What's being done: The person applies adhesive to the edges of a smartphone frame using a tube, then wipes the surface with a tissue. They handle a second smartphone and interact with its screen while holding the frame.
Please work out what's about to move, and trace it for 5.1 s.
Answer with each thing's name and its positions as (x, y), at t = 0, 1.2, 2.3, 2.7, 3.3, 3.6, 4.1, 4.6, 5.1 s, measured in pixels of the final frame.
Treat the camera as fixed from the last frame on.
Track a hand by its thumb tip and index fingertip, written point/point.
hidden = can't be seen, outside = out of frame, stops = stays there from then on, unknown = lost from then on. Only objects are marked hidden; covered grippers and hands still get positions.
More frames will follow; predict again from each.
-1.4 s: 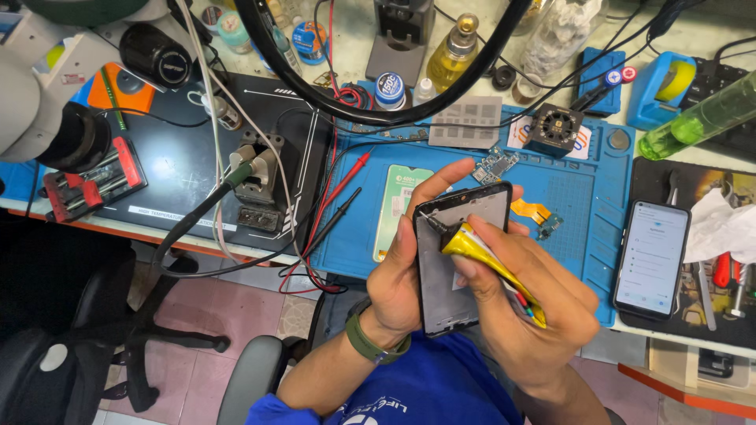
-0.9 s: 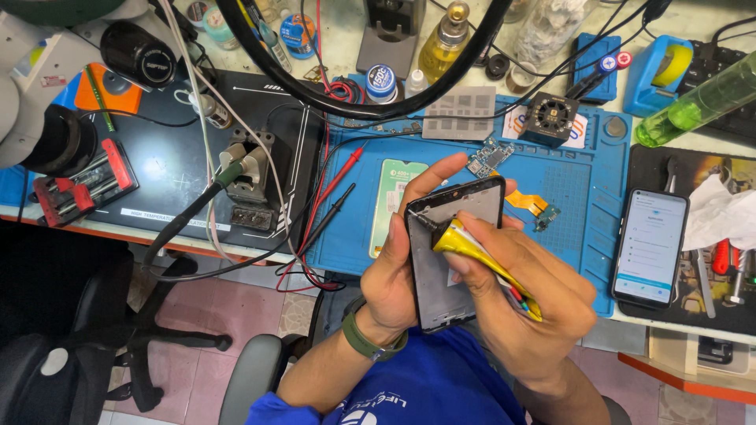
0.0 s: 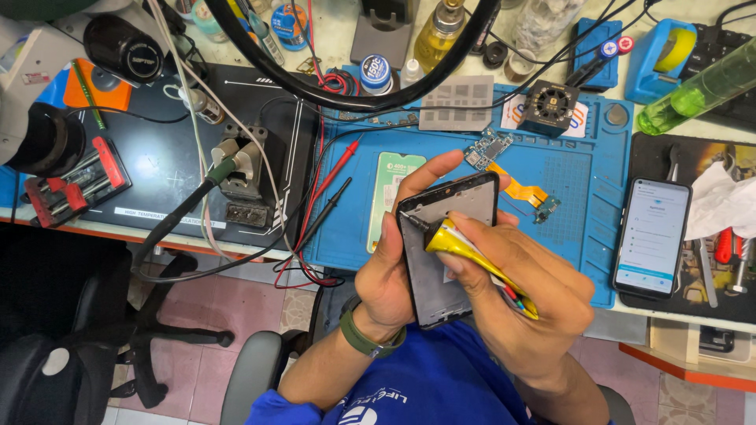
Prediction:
smartphone frame with grey inner plate: (449, 249) (441, 250) (435, 242) (431, 238) (423, 230) (419, 225) (416, 219) (410, 212) (409, 208)
yellow adhesive tube: (477, 260) (467, 271) (462, 292) (459, 298) (455, 312) (454, 320) (455, 328) (454, 334) (456, 338)
left hand: (378, 217)/(450, 162) (371, 215)/(447, 164) (362, 209)/(438, 157) (358, 204)/(433, 159) (347, 197)/(423, 146) (341, 195)/(415, 148) (338, 191)/(410, 144) (334, 183)/(408, 129) (332, 177)/(403, 126)
right hand: (448, 255)/(465, 218) (438, 262)/(454, 226) (435, 281)/(451, 244) (432, 289)/(448, 253) (429, 302)/(444, 268) (430, 311)/(443, 275) (434, 318)/(444, 284) (437, 325)/(442, 290) (441, 333)/(444, 297)

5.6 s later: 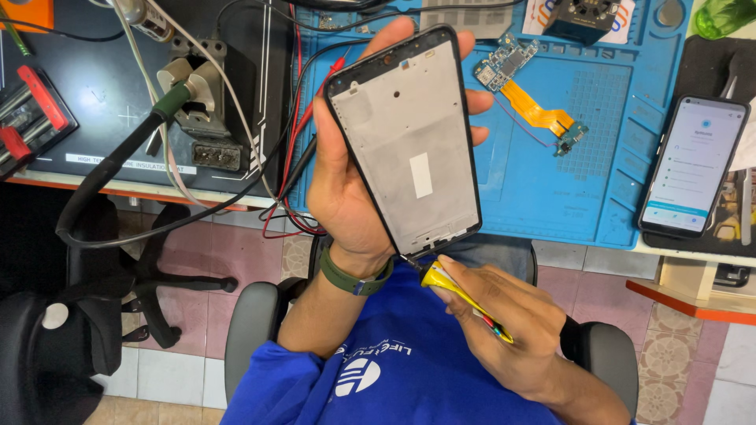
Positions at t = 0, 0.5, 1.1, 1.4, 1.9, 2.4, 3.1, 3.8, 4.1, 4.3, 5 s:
smartphone frame with grey inner plate: (406, 142) (396, 141) (391, 149) (390, 147) (387, 150) (377, 151) (373, 150) stops
yellow adhesive tube: (464, 295) (467, 303) (477, 318) (481, 321) (488, 318) (482, 318) (498, 310) (503, 311) (510, 309) (509, 309) (526, 297)
left hand: (311, 104)/(399, 37) (288, 106)/(385, 35) (264, 125)/(400, 55) (259, 126)/(391, 50) (257, 142)/(386, 59) (247, 145)/(381, 57) (238, 148)/(361, 59) (237, 152)/(363, 53) (240, 148)/(380, 66) (241, 148)/(382, 63) (236, 149)/(348, 48)
right hand: (449, 291)/(451, 252) (453, 297)/(455, 260) (454, 311)/(467, 275) (459, 315)/(472, 277) (470, 305)/(476, 268) (462, 312)/(471, 276) (473, 297)/(487, 259) (482, 294)/(495, 265) (485, 292)/(501, 259) (488, 291)/(500, 260) (503, 278)/(516, 247)

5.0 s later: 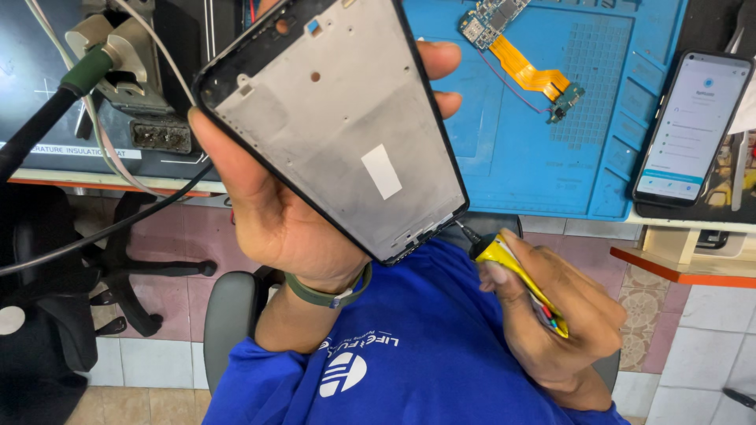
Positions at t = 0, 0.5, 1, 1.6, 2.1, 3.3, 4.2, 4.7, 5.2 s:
smartphone frame with grey inner plate: (347, 132) (344, 132) (343, 130) (342, 132) (339, 134) (417, 200) stops
yellow adhesive tube: (519, 279) (522, 274) (518, 276) (519, 275) (522, 273) (548, 194) (545, 196) (545, 203) (540, 214)
left hand: (179, 132)/outside (175, 140)/(294, 22) (179, 148)/(303, 35) (183, 143)/(299, 31) (171, 145)/(294, 27) (316, 200)/(404, 98) (318, 206)/(407, 96) (315, 207)/(408, 96) (311, 210)/(406, 91)
right hand: (494, 259)/(508, 227) (497, 256)/(512, 223) (491, 258)/(511, 227) (491, 255)/(514, 224) (493, 252)/(516, 222) (508, 169)/(556, 144) (510, 168)/(558, 147) (511, 172)/(553, 153) (506, 184)/(546, 167)

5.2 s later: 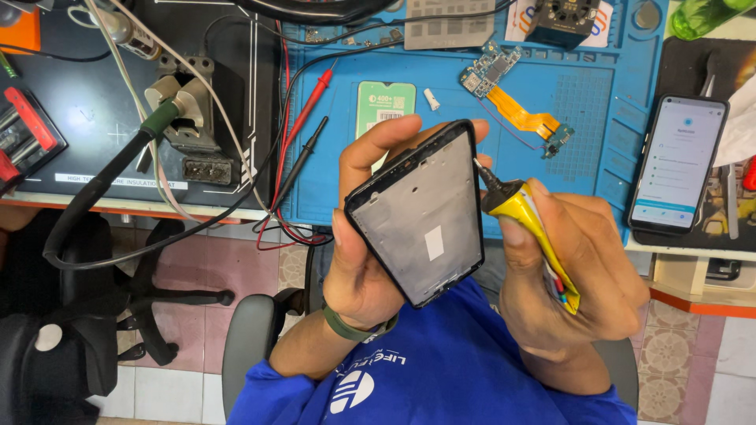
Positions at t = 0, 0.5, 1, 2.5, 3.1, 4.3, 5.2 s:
smartphone frame with grey inner plate: (418, 215) (423, 212) (421, 211) (410, 203) (406, 201) (397, 200) (387, 190)
yellow adhesive tube: (535, 235) (534, 244) (528, 250) (523, 272) (519, 276) (512, 283) (506, 280)
left hand: (332, 223)/(412, 129) (333, 220)/(411, 131) (329, 219)/(400, 126) (316, 212)/(385, 119) (309, 212)/(380, 118) (294, 213)/(366, 117) (290, 201)/(355, 116)
right hand: (503, 209)/(537, 194) (508, 219)/(535, 198) (500, 227)/(528, 206) (494, 248)/(517, 226) (493, 255)/(514, 232) (484, 264)/(508, 241) (482, 265)/(501, 241)

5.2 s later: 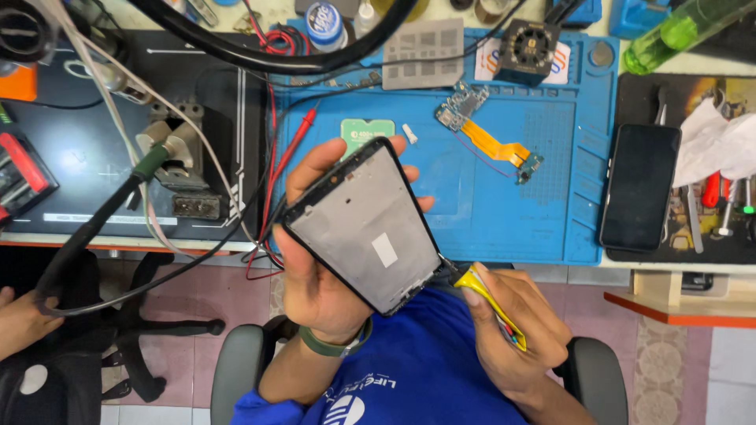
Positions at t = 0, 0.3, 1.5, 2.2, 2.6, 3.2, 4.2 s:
smartphone frame with grey inner plate: (365, 227) (365, 218) (360, 199) (468, 218) stops
yellow adhesive tube: (490, 301) (494, 296) (539, 326) (601, 271) (585, 264) (508, 280) (470, 288)
small white tube cap: (410, 133) (410, 133) (410, 133) (410, 133) (414, 143) (400, 246) (377, 264)
left hand: (276, 237)/(337, 153) (266, 227)/(331, 145) (272, 167)/(326, 111) (426, 241)/(407, 141) (403, 153)/(421, 135) (433, 230)/(428, 210) (414, 242)/(404, 228)
right hand: (467, 287)/(483, 263) (463, 288)/(482, 262) (516, 330)/(505, 297) (577, 253)/(569, 231) (573, 241)/(567, 218) (508, 234)/(506, 196) (490, 247)/(488, 211)

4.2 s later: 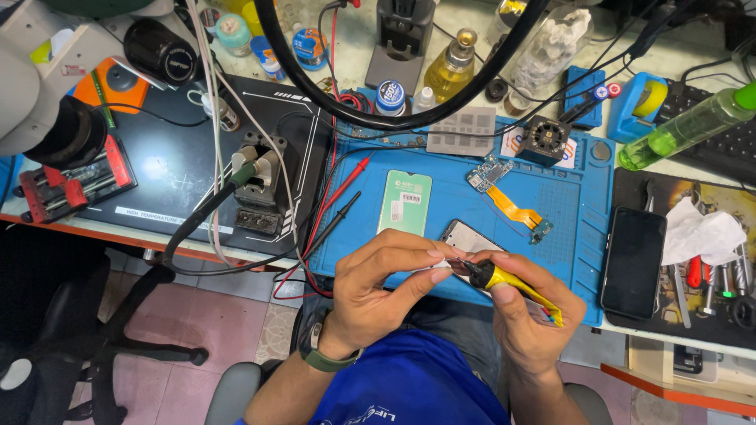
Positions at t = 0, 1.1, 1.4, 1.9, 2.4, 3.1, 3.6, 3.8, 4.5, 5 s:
smartphone frame with grey inner plate: (487, 260) (487, 260) (487, 260) (487, 260) (487, 260) (486, 263) (503, 233) (506, 208) (529, 218) (508, 233)
yellow adhesive tube: (515, 288) (519, 322) (520, 295) (575, 211) (603, 207) stops
small white tube cap: (442, 266) (453, 285) (466, 245) hidden hidden hidden hidden hidden hidden hidden
left hand: (441, 275)/(437, 259) (453, 289)/(458, 278) (458, 264)/(464, 233) (462, 240)/(463, 227) (444, 235)/(455, 213) (430, 252)/(434, 225) (446, 239)/(432, 206) (465, 248)/(432, 198) (539, 259)/(531, 164) (523, 287)/(480, 185)
right hand: (503, 292)/(503, 261) (479, 304)/(476, 274) (503, 266)/(512, 239) (556, 173)/(562, 167) (561, 201)/(575, 187) (491, 291)/(527, 230) (500, 222)/(533, 170) (501, 201)/(533, 151) (536, 220)/(595, 143) (490, 345)/(488, 324)

